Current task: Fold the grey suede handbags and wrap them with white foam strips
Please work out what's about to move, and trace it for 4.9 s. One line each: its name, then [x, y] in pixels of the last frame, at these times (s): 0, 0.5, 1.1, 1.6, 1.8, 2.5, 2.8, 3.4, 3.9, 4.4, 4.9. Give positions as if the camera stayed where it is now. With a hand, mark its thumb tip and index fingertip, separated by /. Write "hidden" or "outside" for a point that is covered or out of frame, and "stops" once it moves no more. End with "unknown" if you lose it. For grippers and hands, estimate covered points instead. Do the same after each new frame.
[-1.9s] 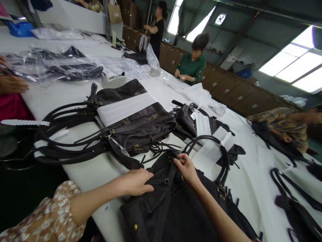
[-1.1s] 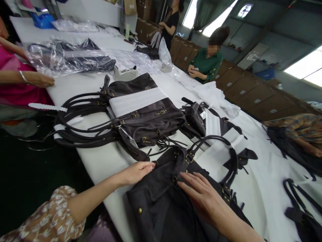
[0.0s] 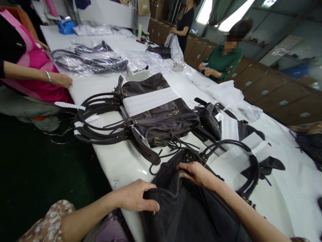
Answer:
grey suede handbag: [194, 210] [208, 210] [203, 209] [205, 213] [210, 232] outside outside outside outside outside outside
left hand: [158, 204]/[157, 202] [179, 204]/[181, 183] [180, 156]/[181, 157] [188, 155]/[190, 160] [174, 173]/[169, 161] [155, 214]/[159, 200] [152, 226]/[163, 206] [148, 214]/[174, 202] [145, 200]/[152, 209] [147, 207]/[151, 212] outside/[162, 226]
right hand: [178, 175]/[176, 172] [179, 175]/[178, 167] [202, 171]/[199, 167] [184, 168]/[185, 159] [190, 177]/[192, 165] [162, 231]/[167, 202] [161, 228]/[161, 200] [155, 226]/[156, 215] outside outside outside

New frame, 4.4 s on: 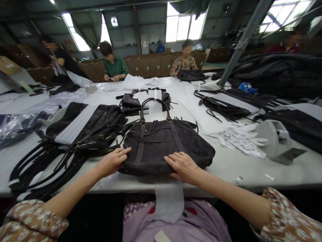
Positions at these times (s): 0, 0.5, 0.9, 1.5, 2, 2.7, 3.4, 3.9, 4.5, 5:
left hand: [122, 162]/[126, 162] [134, 171]/[133, 158] [135, 162]/[134, 165] [137, 165]/[145, 157] [148, 165]/[154, 154] [147, 165]/[157, 158] [154, 165]/[153, 162] [151, 164]/[152, 167] [149, 162]/[160, 156] [150, 166]/[161, 160]
right hand: [171, 173]/[168, 161] [170, 163]/[172, 158] [172, 162]/[167, 159] [200, 160]/[192, 154] [198, 160]/[192, 154] [203, 160]/[200, 160] [197, 161]/[195, 154] [199, 156]/[196, 155] [202, 160]/[203, 143] [206, 161]/[207, 142]

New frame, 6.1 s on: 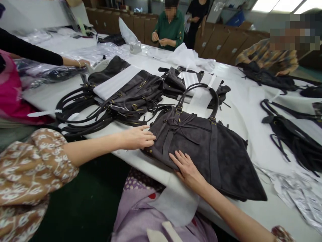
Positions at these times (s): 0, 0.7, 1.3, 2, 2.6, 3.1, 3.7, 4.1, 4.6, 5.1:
grey suede handbag: [197, 149] [192, 145] [173, 119] [168, 121] [169, 119] [166, 118] [172, 123] [173, 121] [176, 121] [176, 131]
left hand: [149, 146]/[151, 147] [155, 161]/[160, 157] [152, 151]/[155, 151] [155, 142]/[149, 144] [153, 136]/[153, 141] [139, 141]/[146, 137] [150, 139]/[150, 136] [150, 137]/[151, 142] unknown
right hand: [177, 169]/[170, 156] [172, 170]/[167, 157] [162, 136]/[153, 129] [155, 130]/[157, 131] [152, 128]/[155, 131] [152, 132]/[154, 134] [152, 131]/[158, 129] [154, 128]/[156, 125] [168, 111]/[166, 110] [161, 112]/[164, 110]

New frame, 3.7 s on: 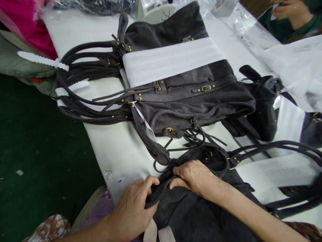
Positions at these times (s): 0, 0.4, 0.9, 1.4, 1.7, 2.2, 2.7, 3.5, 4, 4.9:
grey suede handbag: [211, 212] [217, 209] [222, 211] [205, 209] [210, 224] outside outside outside outside outside
left hand: [156, 196]/[159, 187] [158, 191]/[154, 200] unknown
right hand: [167, 184]/[179, 180] [175, 191]/[180, 174] [217, 171]/[212, 159] [199, 151]/[205, 145] [198, 149]/[205, 144] outside/[174, 226] outside/[157, 218] outside/[153, 227] outside outside

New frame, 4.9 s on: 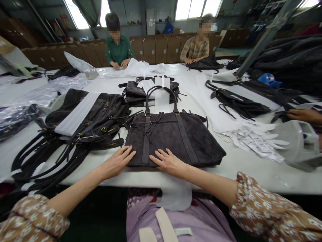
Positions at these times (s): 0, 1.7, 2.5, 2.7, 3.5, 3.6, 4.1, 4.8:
grey suede handbag: [167, 139] [172, 137] [170, 141] [171, 145] [168, 143] [168, 142] [169, 137] [167, 134]
left hand: [125, 159]/[137, 153] [157, 153]/[170, 145] [142, 170]/[147, 153] [143, 170]/[149, 153] [143, 171]/[147, 150] [143, 172]/[147, 150] [143, 171]/[148, 150] [198, 141]/[199, 124]
right hand: [157, 165]/[150, 156] [209, 173]/[211, 159] [201, 160]/[198, 151] [203, 160]/[197, 149] [201, 160]/[195, 150] [201, 154]/[197, 151] [167, 162]/[157, 147] [167, 164]/[158, 147]

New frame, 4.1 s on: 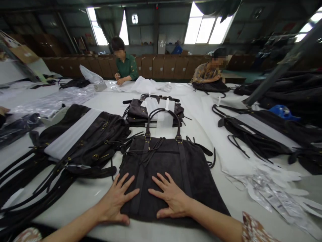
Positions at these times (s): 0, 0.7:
left hand: [128, 225]/[138, 191] [199, 200]/[202, 173]

